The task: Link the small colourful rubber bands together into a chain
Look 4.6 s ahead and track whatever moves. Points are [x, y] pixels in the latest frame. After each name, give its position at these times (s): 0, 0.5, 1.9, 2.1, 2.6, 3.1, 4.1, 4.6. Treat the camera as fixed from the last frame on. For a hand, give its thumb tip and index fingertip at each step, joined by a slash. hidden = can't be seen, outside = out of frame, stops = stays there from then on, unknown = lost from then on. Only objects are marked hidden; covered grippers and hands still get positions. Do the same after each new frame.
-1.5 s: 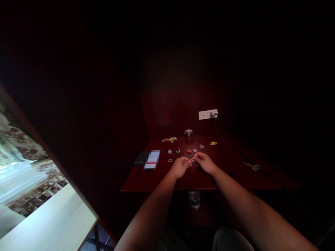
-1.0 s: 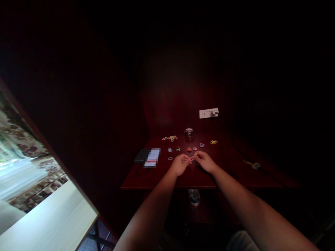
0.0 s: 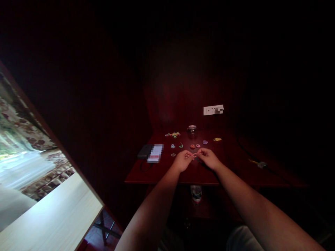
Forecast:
right hand: [197, 154]/[198, 156] [196, 154]/[198, 156] [197, 154]/[198, 156] [197, 154]/[198, 157] [197, 158]/[194, 151] [194, 157]/[192, 155] [195, 157]/[193, 152] [195, 155]/[195, 158]

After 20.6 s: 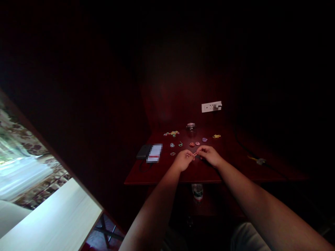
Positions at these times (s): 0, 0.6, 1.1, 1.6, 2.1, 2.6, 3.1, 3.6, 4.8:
left hand: [193, 157]/[194, 158] [195, 156]/[194, 156] [194, 157]/[193, 157] [194, 157]/[194, 158] [194, 156]/[193, 158] [195, 156]/[194, 158] [195, 157]/[194, 158] [193, 154]/[192, 155] [189, 145]/[191, 142]
right hand: [197, 151]/[198, 153] [195, 154]/[196, 156] [197, 151]/[198, 154] [195, 155]/[196, 155] [196, 155]/[196, 156] [197, 153]/[198, 154] [197, 153]/[198, 154] [196, 148]/[196, 150] [193, 142]/[193, 145]

